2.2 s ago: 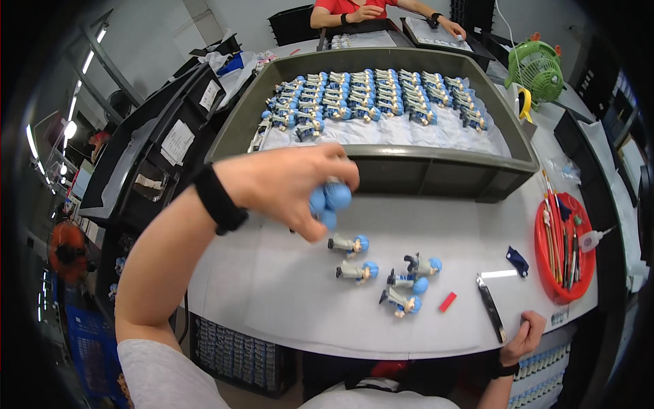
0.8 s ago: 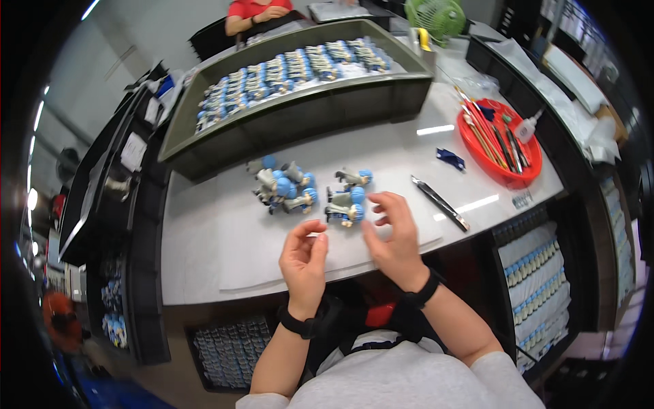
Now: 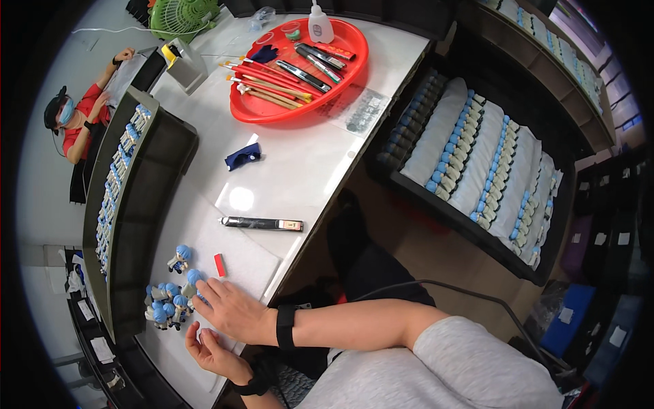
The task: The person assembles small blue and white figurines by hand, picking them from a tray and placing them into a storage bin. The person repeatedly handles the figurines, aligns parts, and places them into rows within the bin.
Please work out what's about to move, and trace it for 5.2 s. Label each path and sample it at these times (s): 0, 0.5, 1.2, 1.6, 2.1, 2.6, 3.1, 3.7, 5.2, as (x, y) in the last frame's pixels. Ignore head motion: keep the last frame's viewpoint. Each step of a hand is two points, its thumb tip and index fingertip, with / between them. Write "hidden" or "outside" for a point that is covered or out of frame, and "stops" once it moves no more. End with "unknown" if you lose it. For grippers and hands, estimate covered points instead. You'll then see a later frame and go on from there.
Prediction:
blue-haired figurine: (194, 297) (204, 299) (215, 315) (206, 316) (203, 315) (205, 311) (209, 309) (203, 311) (227, 311)
small red and grey eraser block: (220, 265) (220, 265) (220, 265) (220, 265) (220, 265) (220, 265) (220, 265) (220, 265) (235, 284)
left hand: (202, 331)/(191, 325) (199, 330)/(185, 324) (211, 313)/(209, 296) (197, 316)/(199, 297) (191, 319)/(194, 294) (199, 319)/(193, 297) (206, 309)/(206, 290) (207, 317)/(191, 306) (240, 308)/(220, 296)
right hand: (213, 319)/(199, 296) (219, 306)/(210, 293) (212, 301)/(206, 287) (218, 308)/(215, 303) (226, 316)/(207, 292) (231, 314)/(210, 290) (227, 326)/(209, 287) (228, 310)/(208, 289) (243, 288)/(233, 275)

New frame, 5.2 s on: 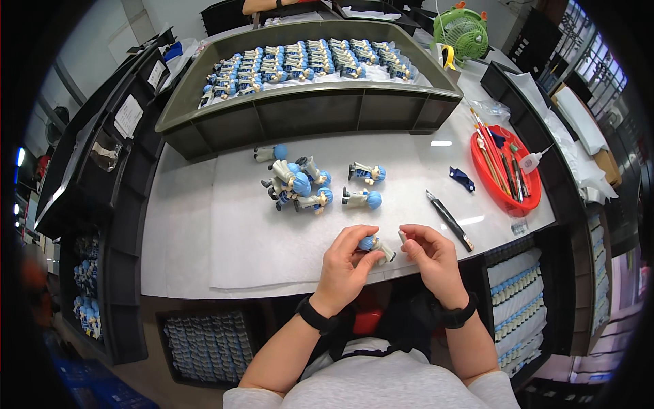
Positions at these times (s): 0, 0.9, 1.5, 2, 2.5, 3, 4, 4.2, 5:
blue-haired figurine: (377, 247) (380, 251) (378, 252) (378, 254) (378, 254) (379, 253) (435, 243) (536, 292) hidden
small red and grey eraser block: (403, 237) (411, 239) (393, 253) (388, 247) (392, 253) (396, 261) (412, 214) stops
left hand: (379, 255)/(376, 231) (372, 255)/(379, 236) (371, 255)/(378, 238) (372, 255)/(377, 240) (371, 256)/(377, 241) (370, 257)/(377, 241) (349, 244)/(347, 217) (351, 244)/(352, 226) (339, 245)/(343, 232)
right hand: (406, 245)/(403, 230) (418, 239)/(418, 231) (396, 247)/(407, 244) (394, 246)/(409, 243) (396, 247)/(409, 246) (402, 256)/(416, 257) (448, 259)/(452, 244) (533, 303)/(539, 296) (513, 349)/(513, 347)

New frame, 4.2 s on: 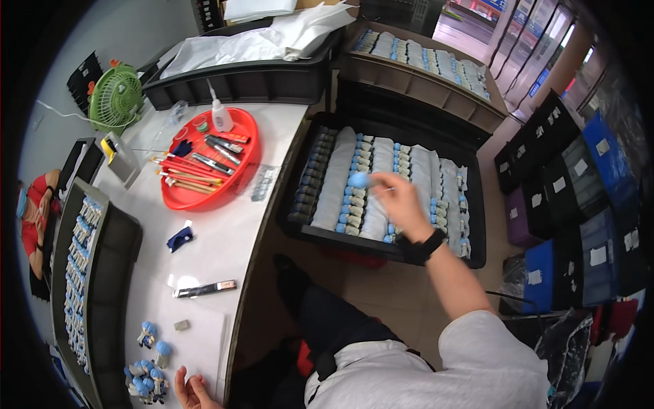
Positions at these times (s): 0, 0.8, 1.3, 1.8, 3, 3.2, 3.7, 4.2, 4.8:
blue-haired figurine: (162, 355) (162, 355) (164, 348) (178, 369) (188, 372) (188, 374) (189, 376) (190, 379) (213, 287)
left hand: (193, 380)/(181, 370) (199, 379)/(189, 371) (173, 354)/(162, 344) (165, 381)/(157, 361) (183, 387)/(171, 374) (186, 387)/(173, 376) (183, 385)/(172, 372) (190, 390)/(169, 384) (180, 401)/(170, 390)
right hand: (376, 188)/(372, 177) (441, 194)/(440, 191) (357, 164)/(352, 148) (204, 358)/(183, 339) (206, 381)/(178, 361) (204, 383)/(177, 362) (198, 378)/(177, 363) (189, 369)/(178, 363) (225, 285)/(214, 271)

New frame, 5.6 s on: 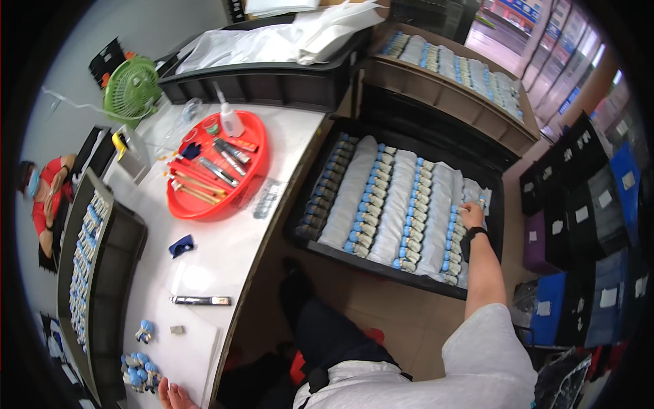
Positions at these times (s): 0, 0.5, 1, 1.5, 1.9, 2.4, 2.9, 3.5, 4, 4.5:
blue-haired figurine: (145, 331) (145, 331) (155, 346) (179, 377) (179, 373) (179, 373) (181, 374) (180, 377) (181, 376) (319, 209)
left hand: (169, 392)/(161, 380) (150, 348)/(144, 337) (152, 342)/(145, 326) (168, 381)/(163, 366) (179, 381)/(164, 370) (179, 381)/(166, 370) (177, 378)/(170, 366) (180, 382)/(167, 371) (185, 383)/(166, 373) (171, 393)/(162, 381)
right hand: (465, 210)/(463, 207) (472, 186)/(478, 180) (281, 251)/(272, 245) (186, 375)/(174, 362) (197, 374)/(174, 355) (198, 376)/(173, 353) (202, 386)/(174, 357) (201, 392)/(175, 360) (195, 388)/(174, 365) (332, 212)/(330, 201)

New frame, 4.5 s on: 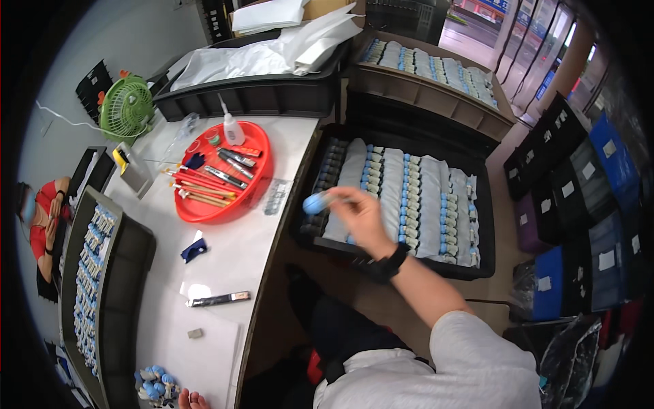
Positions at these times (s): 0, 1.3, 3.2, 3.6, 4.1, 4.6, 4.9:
blue-haired figurine: (155, 369) (155, 369) (210, 376) (206, 376) (206, 374) stops
left hand: (192, 405)/(182, 394) (185, 393)/(179, 387) (199, 391)/(187, 381) stops
right hand: (331, 203)/(328, 194) (439, 150)/(441, 143) (216, 385)/(193, 371) (217, 391)/(191, 368) (221, 392)/(190, 367) (219, 391)/(191, 367) (216, 390)/(192, 368)

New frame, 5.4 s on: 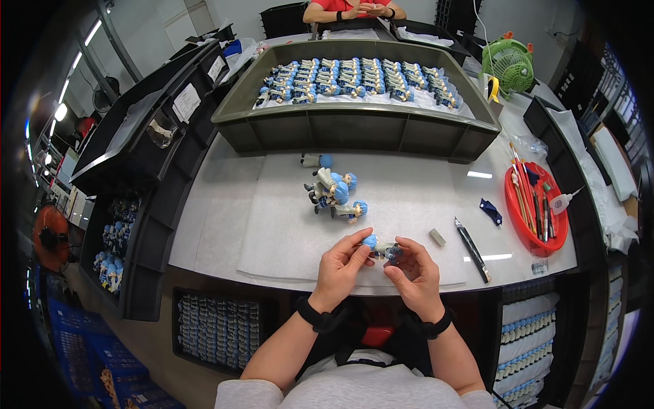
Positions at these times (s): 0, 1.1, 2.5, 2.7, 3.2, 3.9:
blue-haired figurine: (382, 248) (382, 249) (547, 294) (556, 337) (528, 385) hidden
left hand: (367, 249)/(371, 230) (371, 253)/(370, 231) (339, 241)/(342, 229) (340, 237)/(343, 226) (340, 240)/(341, 228) (361, 231)/(370, 221)
right hand: (385, 270)/(396, 240) (385, 270)/(398, 239) (535, 300)/(544, 297) (551, 343)/(555, 343) (528, 383)/(531, 384) (556, 355)/(559, 352)

